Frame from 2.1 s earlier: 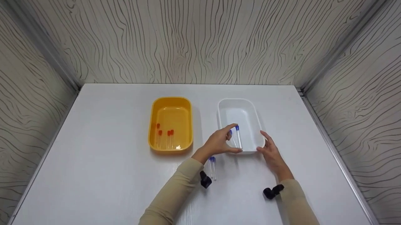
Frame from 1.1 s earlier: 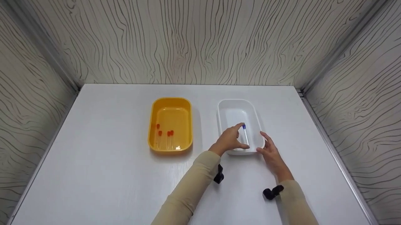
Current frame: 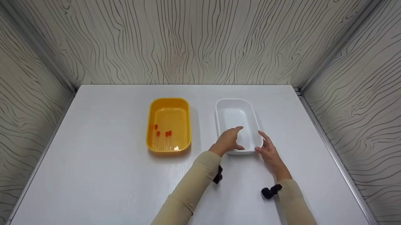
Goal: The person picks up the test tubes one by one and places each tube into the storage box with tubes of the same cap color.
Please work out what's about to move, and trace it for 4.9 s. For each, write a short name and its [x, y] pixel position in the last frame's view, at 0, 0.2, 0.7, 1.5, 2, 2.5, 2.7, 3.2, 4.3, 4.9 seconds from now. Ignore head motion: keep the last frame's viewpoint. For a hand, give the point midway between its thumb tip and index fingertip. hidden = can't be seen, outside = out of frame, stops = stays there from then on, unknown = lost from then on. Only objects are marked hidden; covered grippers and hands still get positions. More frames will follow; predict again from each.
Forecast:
blue-capped test tube: [209, 167] [209, 167] [209, 167] [209, 167] [209, 167] [209, 167] [209, 167] [209, 167] [208, 165] [213, 156]
left hand: [248, 144] [248, 143] [248, 143] [233, 153] [224, 160] [218, 168] [217, 169] [215, 171] [214, 170] [220, 162]

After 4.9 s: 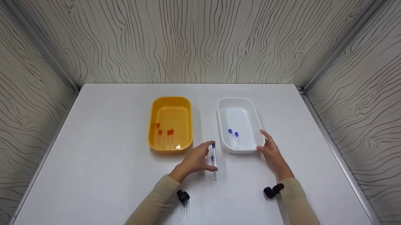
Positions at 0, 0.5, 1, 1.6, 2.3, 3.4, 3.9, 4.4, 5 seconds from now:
blue-capped test tube: [214, 155] [221, 148] [229, 141] [239, 135] [246, 132] [245, 135] [242, 141] stops
left hand: [221, 160] [228, 153] [235, 146] [245, 141] [252, 137] [251, 140] [252, 141] [256, 140] [244, 145]

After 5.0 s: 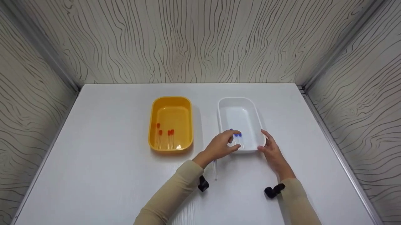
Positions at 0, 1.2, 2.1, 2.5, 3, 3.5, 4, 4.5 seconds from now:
blue-capped test tube: [215, 169] [215, 169] [215, 169] [215, 168] [215, 167] [216, 161] [218, 153] [222, 147]
left hand: [245, 145] [225, 168] [221, 173] [221, 173] [221, 172] [222, 167] [224, 158] [229, 151]

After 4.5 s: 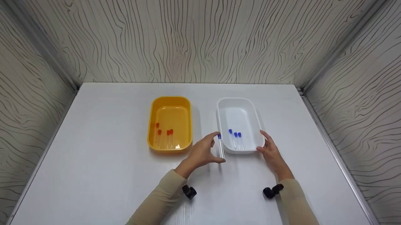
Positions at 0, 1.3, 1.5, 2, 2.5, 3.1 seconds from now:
blue-capped test tube: [221, 147] [235, 136] [237, 135] [243, 133] [249, 134] [249, 136]
left hand: [228, 151] [241, 142] [243, 140] [249, 139] [255, 139] [254, 141]

